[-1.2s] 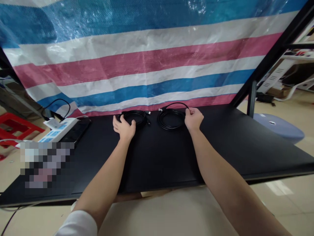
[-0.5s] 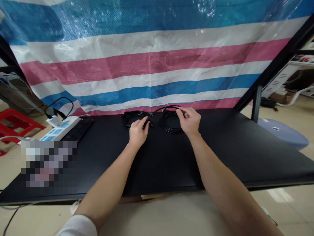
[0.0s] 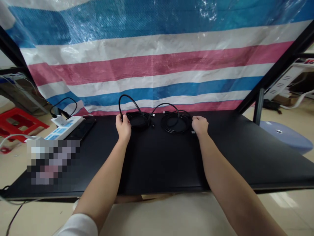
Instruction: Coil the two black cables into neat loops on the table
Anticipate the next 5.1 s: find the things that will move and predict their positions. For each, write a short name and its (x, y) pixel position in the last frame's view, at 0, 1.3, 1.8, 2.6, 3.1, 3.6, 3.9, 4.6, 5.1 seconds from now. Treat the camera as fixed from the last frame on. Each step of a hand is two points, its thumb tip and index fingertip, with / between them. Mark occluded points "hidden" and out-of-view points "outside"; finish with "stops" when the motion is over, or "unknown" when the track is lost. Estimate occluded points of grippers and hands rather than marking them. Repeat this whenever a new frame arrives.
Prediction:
black cable: (156, 111) (162, 114) (154, 114) (165, 117) (164, 117) (160, 124) (156, 123) (144, 122) (134, 115)
left hand: (125, 113)/(125, 115) (100, 118)/(103, 121) (122, 113)/(124, 116) (143, 122)/(144, 123) (145, 122)/(145, 123) (151, 123)/(150, 125) (148, 126)/(145, 128) (139, 116)/(132, 122) (128, 118)/(122, 113)
right hand: (193, 119)/(189, 118) (241, 111)/(224, 119) (171, 116)/(183, 118) (176, 107)/(178, 117) (175, 111)/(177, 120) (166, 117)/(171, 121) (159, 125)/(167, 129) (153, 124)/(157, 126) (144, 112)/(145, 115)

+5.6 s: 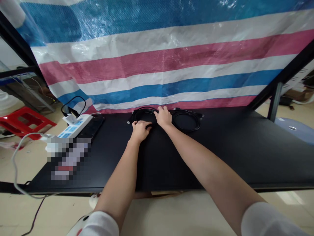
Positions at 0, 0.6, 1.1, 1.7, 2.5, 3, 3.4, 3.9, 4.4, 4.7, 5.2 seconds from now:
black cable: (186, 121) (186, 121) (186, 120) (187, 117) (178, 123) (177, 126) (177, 114) (179, 113) (177, 113) (179, 114) (186, 116)
left hand: (150, 128)/(153, 124) (152, 127)/(154, 124) (152, 124)/(152, 119) (167, 126)/(164, 116) (138, 108)/(140, 119) (145, 109)/(145, 118) (123, 107)/(127, 115) (128, 111)/(131, 116) (139, 110)/(138, 118) (145, 111)/(144, 120) (158, 119)/(154, 127)
right hand: (155, 112)/(156, 111) (188, 115)/(185, 117) (196, 120)/(200, 122) (196, 109)/(192, 111) (207, 114)/(205, 112) (191, 122)/(192, 121) (206, 119)/(211, 118) (224, 114)/(221, 112) (198, 111)/(201, 110) (194, 110)/(197, 115) (198, 104)/(196, 115)

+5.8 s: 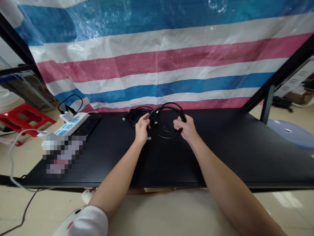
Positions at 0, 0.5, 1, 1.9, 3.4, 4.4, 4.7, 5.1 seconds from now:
black cable: (169, 120) (161, 126) (152, 121) (142, 116) (183, 120) (177, 117) (175, 115) (165, 114)
left hand: (149, 119)/(149, 123) (158, 127)/(152, 129) (144, 114)/(140, 118) (139, 124)/(138, 118) (134, 122)/(134, 121) (160, 125)/(160, 119) (147, 120)/(148, 118) (122, 111)/(126, 118)
right hand: (172, 121)/(180, 123) (165, 123)/(173, 127) (161, 120)/(163, 120) (148, 111)/(150, 108) (198, 114)/(197, 115) (188, 111)/(185, 110) unknown

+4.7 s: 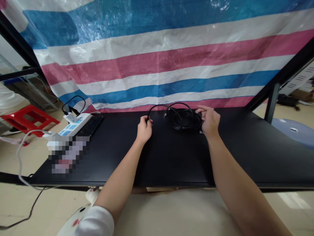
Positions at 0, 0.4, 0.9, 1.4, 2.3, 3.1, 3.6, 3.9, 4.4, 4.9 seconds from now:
black cable: (177, 115) (167, 114) (161, 114) (167, 115) (167, 116) (164, 123) (157, 126) (157, 126) (151, 131) (149, 129)
left hand: (148, 120)/(150, 119) (124, 112)/(128, 118) (114, 121)/(115, 122) unknown

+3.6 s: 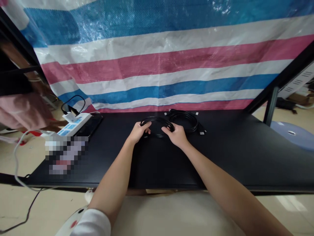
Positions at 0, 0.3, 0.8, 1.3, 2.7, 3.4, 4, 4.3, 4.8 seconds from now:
black cable: hidden hidden hidden hidden (184, 121) (189, 116) (179, 117) (175, 118) (175, 118)
black cable: (158, 127) (157, 127) (151, 132) (149, 130) (140, 119) stops
left hand: (154, 122)/(146, 130) (149, 114)/(146, 126) (140, 125)/(139, 125) (151, 144)/(154, 141) (145, 129)/(143, 124) (149, 124)/(146, 118) (156, 123)/(156, 124) (146, 117)/(146, 124) (142, 116)/(143, 116)
right hand: (161, 127)/(169, 133) (163, 126)/(165, 121) (153, 141)/(155, 127) (154, 143)/(156, 126) (193, 122)/(197, 123) (208, 111)/(207, 113) (210, 110)/(199, 115) (204, 120)/(201, 120) (196, 121)/(196, 123)

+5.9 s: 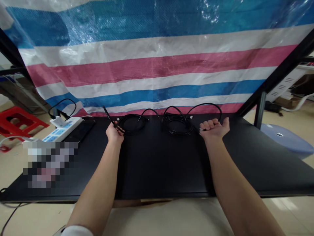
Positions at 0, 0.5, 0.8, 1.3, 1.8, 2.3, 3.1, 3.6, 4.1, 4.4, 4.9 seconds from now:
black cable: (162, 115) (159, 116) (159, 113) (160, 114) (160, 118) (158, 126) (162, 121) (165, 130) (153, 131) (151, 132) (142, 126)
left hand: (113, 122)/(115, 123) (115, 120)/(116, 124) (116, 119)/(115, 124) (117, 115)/(118, 123) (130, 116)/(130, 124) (139, 122)/(139, 126) (143, 124)/(142, 132) (159, 130)/(157, 129) (148, 126)/(143, 134) (148, 129)/(136, 137) (136, 120)/(129, 121)
right hand: (227, 118)/(216, 123) (182, 120)/(197, 118) (193, 112)/(195, 118) (194, 109)/(190, 119) (176, 121)/(186, 124) (167, 125)/(174, 130) (174, 127)/(176, 130) (174, 121)/(181, 130) (157, 131)/(164, 137) (157, 131)/(163, 137) (154, 128)/(156, 129)

